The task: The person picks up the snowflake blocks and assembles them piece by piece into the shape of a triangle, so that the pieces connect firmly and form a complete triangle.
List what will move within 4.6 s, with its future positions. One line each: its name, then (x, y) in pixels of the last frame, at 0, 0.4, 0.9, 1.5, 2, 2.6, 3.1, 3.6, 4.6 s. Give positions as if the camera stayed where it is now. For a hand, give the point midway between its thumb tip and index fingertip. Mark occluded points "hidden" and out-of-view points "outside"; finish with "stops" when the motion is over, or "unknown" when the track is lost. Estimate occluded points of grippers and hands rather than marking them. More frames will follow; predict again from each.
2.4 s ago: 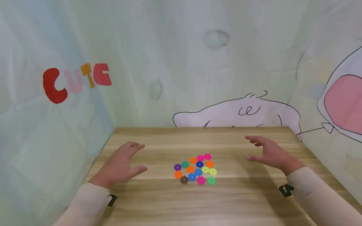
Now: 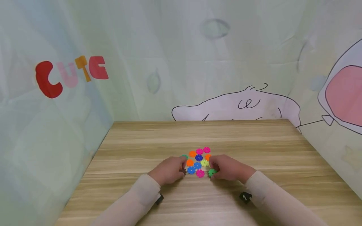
brown snowflake block: (184, 171) (184, 156) (183, 148) (185, 150) (186, 152) (187, 151) (187, 152) (183, 149) (183, 148)
light green snowflake block: (212, 173) (206, 157) (199, 149) (196, 150) (195, 152) (196, 152) (195, 152) (191, 148) (191, 148)
left hand: (178, 171) (177, 155) (175, 147) (177, 150) (179, 153) (183, 153) (183, 154) (179, 149) (178, 148)
right hand: (205, 172) (197, 158) (191, 150) (188, 152) (187, 153) (188, 153) (187, 153) (189, 156) (194, 173)

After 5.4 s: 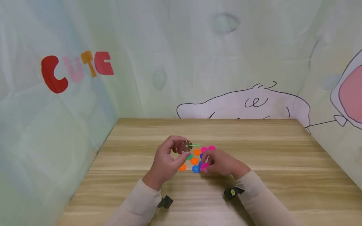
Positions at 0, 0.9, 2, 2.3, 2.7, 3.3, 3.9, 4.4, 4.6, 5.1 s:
brown snowflake block: (187, 146) (187, 146) (187, 149) (185, 149) (183, 151) (180, 153) stops
light green snowflake block: (195, 146) (195, 145) (195, 147) (192, 148) (188, 150) (186, 151) stops
pink snowflake block: (204, 167) (204, 145) (203, 146) (201, 147) (197, 150) (195, 149) stops
right hand: (196, 166) (197, 143) (196, 145) (195, 144) (191, 148) (198, 143) (209, 150) (212, 161) (212, 163) (213, 164)

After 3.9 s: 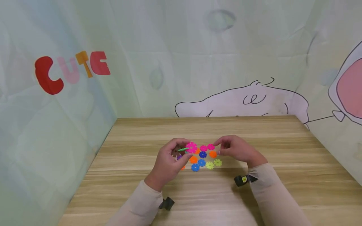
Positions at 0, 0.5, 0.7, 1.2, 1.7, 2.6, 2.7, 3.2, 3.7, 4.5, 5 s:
yellow snowflake block: (218, 163) (218, 163) (218, 163) (218, 162) (218, 158) (204, 146) stops
right hand: (208, 148) (211, 159) (211, 162) (212, 162) (209, 158) (197, 145) (196, 146) (195, 147) (195, 148) (199, 153) (202, 164)

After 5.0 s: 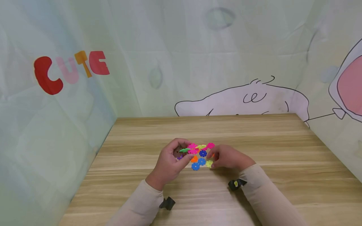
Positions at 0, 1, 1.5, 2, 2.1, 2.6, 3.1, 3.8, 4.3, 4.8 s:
brown snowflake block: (179, 152) (178, 152) (177, 151) (177, 150) (177, 150) (177, 151) (176, 150) (170, 140) (173, 135) (177, 137)
light green snowflake block: (184, 150) (184, 150) (183, 149) (183, 149) (183, 149) (183, 150) (181, 149) (177, 142) (177, 141) (180, 142)
pink snowflake block: (193, 149) (192, 149) (191, 147) (191, 147) (191, 147) (191, 149) (190, 147) (185, 145) (183, 148) (184, 150)
yellow snowflake block: (201, 147) (200, 147) (199, 145) (199, 145) (198, 145) (198, 147) (197, 146) (191, 148) (186, 154) (184, 157)
yellow snowflake block: (209, 163) (208, 159) (208, 142) (209, 143) (208, 143) (207, 145) (205, 146) (198, 151) (190, 161) (187, 166)
left hand: (186, 149) (186, 149) (184, 148) (185, 147) (185, 147) (185, 148) (183, 146) (169, 136) (170, 135) (173, 136)
right hand: (202, 163) (201, 158) (201, 141) (202, 141) (201, 141) (200, 144) (198, 145) (193, 151) (196, 146) (205, 153)

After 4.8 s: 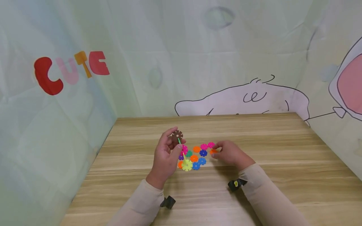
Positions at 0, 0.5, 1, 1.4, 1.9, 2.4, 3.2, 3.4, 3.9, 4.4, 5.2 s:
brown snowflake block: (177, 136) (179, 137) (180, 137) (181, 137) (184, 140) (188, 141) (189, 143) (189, 143) (188, 143) stops
light green snowflake block: (180, 142) (181, 143) (182, 143) (183, 144) (186, 146) stops
pink snowflake block: (184, 150) (185, 151) (186, 151) (187, 152) (189, 154) stops
yellow snowflake block: (184, 157) (185, 159) (185, 159) (186, 159) (188, 161) (192, 162) stops
yellow snowflake block: (187, 165) (187, 167) (188, 167) (188, 167) (190, 169) (193, 170) stops
orange snowflake block: (213, 153) (215, 157) (214, 160) (210, 156) (203, 142) (198, 144) (197, 147) (197, 147) (195, 148) stops
left hand: (173, 136) (175, 136) (176, 137) (176, 137) (181, 140) stops
right hand: (205, 152) (210, 157) (209, 159) (204, 154) (197, 140) (192, 142) (190, 147) (189, 147) (188, 149) (190, 144) (195, 160)

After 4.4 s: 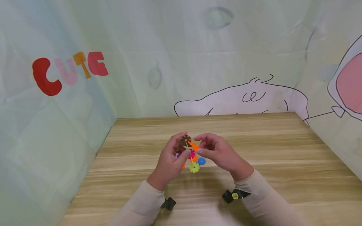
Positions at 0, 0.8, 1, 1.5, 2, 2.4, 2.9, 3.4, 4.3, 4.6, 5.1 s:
pink snowflake block: (191, 154) (190, 156) (191, 157) (191, 156) (191, 157) (191, 157) (191, 157) (192, 160) stops
yellow snowflake block: (192, 161) (190, 162) (191, 163) (191, 163) (191, 163) (191, 163) (192, 164) (192, 167) stops
yellow snowflake block: (194, 168) (192, 170) (192, 171) (193, 170) (193, 171) (193, 170) (193, 171) (194, 176) (194, 177) (196, 176) (197, 175)
light blue snowflake block: (201, 161) (201, 161) (201, 161) (203, 164) (206, 164) (207, 163) (203, 143) (200, 143) stops
right hand: (189, 145) (194, 160) (194, 162) (195, 164) (199, 165) (200, 163) (194, 142) stops

